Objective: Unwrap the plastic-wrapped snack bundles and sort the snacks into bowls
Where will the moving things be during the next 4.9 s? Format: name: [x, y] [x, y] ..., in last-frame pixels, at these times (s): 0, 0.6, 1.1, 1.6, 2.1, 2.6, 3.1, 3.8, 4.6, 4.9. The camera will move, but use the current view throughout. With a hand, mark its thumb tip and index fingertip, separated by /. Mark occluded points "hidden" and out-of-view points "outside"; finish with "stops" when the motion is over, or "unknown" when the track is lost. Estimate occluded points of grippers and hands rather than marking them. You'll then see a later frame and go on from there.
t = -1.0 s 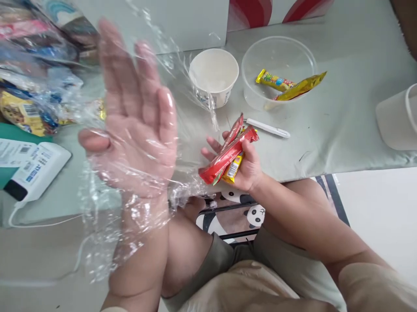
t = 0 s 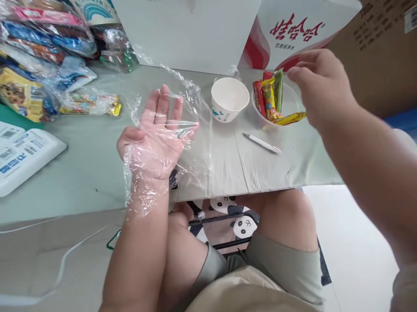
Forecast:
clear plastic wrap sheet: [166, 139] [213, 150] [228, 154] [224, 154] [224, 150] [228, 151] [256, 178] [235, 152] [239, 162] [235, 167]
black smartphone: [173, 176] [173, 176] [173, 176] [167, 159] [163, 157] [158, 156] stops
left hand: [160, 129]/[163, 93] [184, 140]/[190, 137] [201, 142]/[199, 129] [180, 147]/[170, 131] [177, 152]/[151, 126] [190, 139]/[178, 111] [245, 156]/[232, 162] [229, 149]/[223, 144] [226, 167]/[226, 167] [230, 167]/[228, 162]
right hand: [279, 81]/[287, 74] [254, 133]/[245, 148] [251, 157]/[255, 135] [264, 145]/[265, 149] [257, 146]/[258, 149] [260, 156]/[262, 159] [263, 147]/[267, 142] [237, 152]/[239, 133] [248, 171]/[253, 145] [237, 165]/[239, 160]

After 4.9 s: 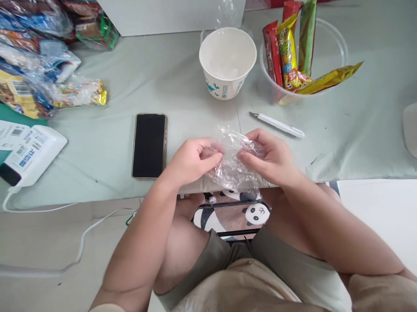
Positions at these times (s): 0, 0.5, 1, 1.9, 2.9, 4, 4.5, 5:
clear plastic wrap sheet: [233, 159] [223, 157] [225, 163] [238, 33] hidden hidden [225, 66] [225, 66]
bundle of yellow snack bars: [81, 94] [81, 94] [81, 94] [81, 94] [81, 94] [215, 139] [228, 138] [228, 137]
clear plastic wrap sheet: [78, 92] [78, 92] [78, 92] [78, 92] [78, 92] [218, 142] [232, 138] [228, 133]
left hand: [225, 159]/[223, 152] [219, 150]/[220, 134] [219, 171]/[229, 143] [197, 130]/[196, 122] [138, 117]/[148, 126] [185, 126]/[187, 118] [223, 126]/[223, 120] [228, 149]/[226, 119]
right hand: [236, 156]/[239, 149] [246, 157]/[227, 162] [234, 163]/[230, 139] [242, 49]/[239, 33] unknown

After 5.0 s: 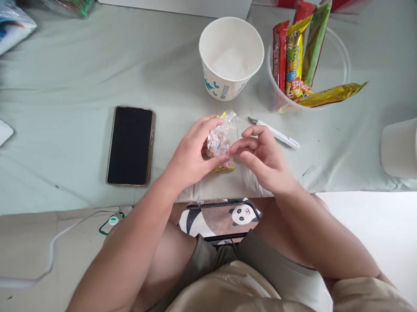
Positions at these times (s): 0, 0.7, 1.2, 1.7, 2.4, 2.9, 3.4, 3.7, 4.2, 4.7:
bundle of yellow snack bars: [223, 141] [222, 140] [215, 137] [205, 124] [205, 132] [207, 136] [206, 150] [206, 152] [207, 151] [210, 144]
clear plastic wrap sheet: [223, 137] [222, 138] [217, 133] [203, 120] [205, 127] [213, 146] [215, 160] [211, 158] [212, 158] [229, 158]
white utility knife: [276, 133] [245, 154] [237, 165] [224, 166] [260, 138] [268, 145] stops
left hand: [225, 157]/[226, 125] [226, 150]/[221, 130] [214, 143]/[217, 127] [201, 123]/[189, 110] [168, 106]/[184, 115] [192, 114]/[184, 114] [191, 125]/[183, 147] [215, 128]/[206, 156] [210, 146]/[202, 143] [218, 154]/[201, 123]
right hand: [238, 150]/[243, 139] [241, 148]/[239, 153] [226, 159]/[231, 173] [217, 170]/[228, 188] [260, 143]/[260, 133] [230, 174]/[228, 180] [239, 197]/[228, 181] [215, 162]/[220, 153] [221, 157]/[226, 162] [246, 141]/[247, 144]

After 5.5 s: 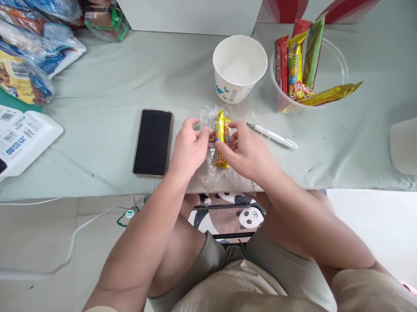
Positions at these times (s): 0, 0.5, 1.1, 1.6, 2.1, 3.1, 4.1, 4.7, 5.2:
bundle of yellow snack bars: [222, 139] [251, 135] [304, 77] stops
clear plastic wrap sheet: [214, 152] [212, 140] [210, 139] [201, 130] [236, 136] [248, 140] [241, 144] [235, 181] [252, 154]
left hand: [210, 126]/[208, 125] [195, 114]/[193, 122] [190, 109]/[184, 116] [190, 104]/[198, 116] [215, 128]/[194, 104] [231, 154]/[230, 144] [206, 139]/[205, 136] [227, 146]/[216, 136] [230, 125]/[235, 137]
right hand: [215, 144]/[223, 132] [238, 134]/[251, 109] [357, 61]/[397, 11] [230, 145]/[230, 134] [277, 124]/[285, 112] [281, 120]/[287, 118] [286, 152]/[283, 143] [291, 151]/[288, 131] [248, 158]/[251, 162]

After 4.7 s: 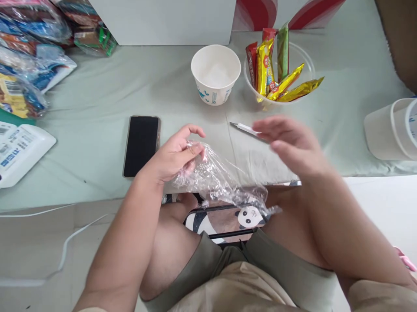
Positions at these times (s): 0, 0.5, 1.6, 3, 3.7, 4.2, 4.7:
clear plastic wrap sheet: [218, 178] [232, 152] [225, 170] [226, 158] [200, 148] [208, 79] hidden
left hand: [208, 145]/[198, 137] [205, 126]/[217, 137] [216, 140]/[211, 151] [214, 147]/[214, 146] [213, 158]/[216, 142] [153, 132]/[157, 130] [90, 117]/[111, 125]
right hand: [264, 146]/[263, 128] [227, 155]/[232, 159] [243, 158]/[233, 167] [244, 146]/[239, 149] [207, 152]/[211, 137] [216, 84]/[215, 73] [120, 28]/[121, 11]

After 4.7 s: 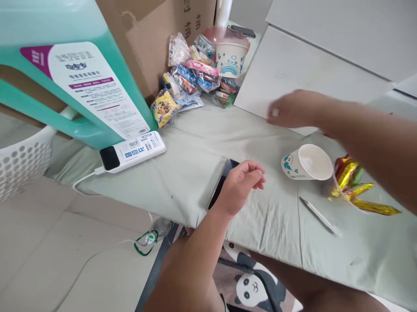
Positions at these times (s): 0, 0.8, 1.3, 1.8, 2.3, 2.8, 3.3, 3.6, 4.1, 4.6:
white utility knife: [321, 217] [321, 217] [321, 217] [331, 212] [326, 218] [318, 212] [344, 225] stops
blue and pink wrapped snack bundle: [204, 75] [212, 82] [309, 198] [317, 195] [315, 195] [301, 186] [327, 216] [319, 217] [324, 211] [334, 220]
left hand: [265, 172]/[262, 176] [249, 161]/[249, 168] [320, 207]/[291, 172] [313, 208]/[299, 185] [300, 211]/[302, 196] [294, 184]/[279, 167] [321, 238]/[309, 195] [300, 235]/[306, 193] [318, 200]/[292, 184] [332, 222]/[309, 191]
right hand: [261, 106]/[274, 102] [210, 101]/[218, 85] [310, 213]/[307, 195] [324, 213]/[321, 212] [324, 222]/[311, 227] [319, 217]/[310, 210] [318, 225]/[313, 221] [358, 214]/[339, 213] [317, 230]/[315, 232] [344, 238]/[313, 203]

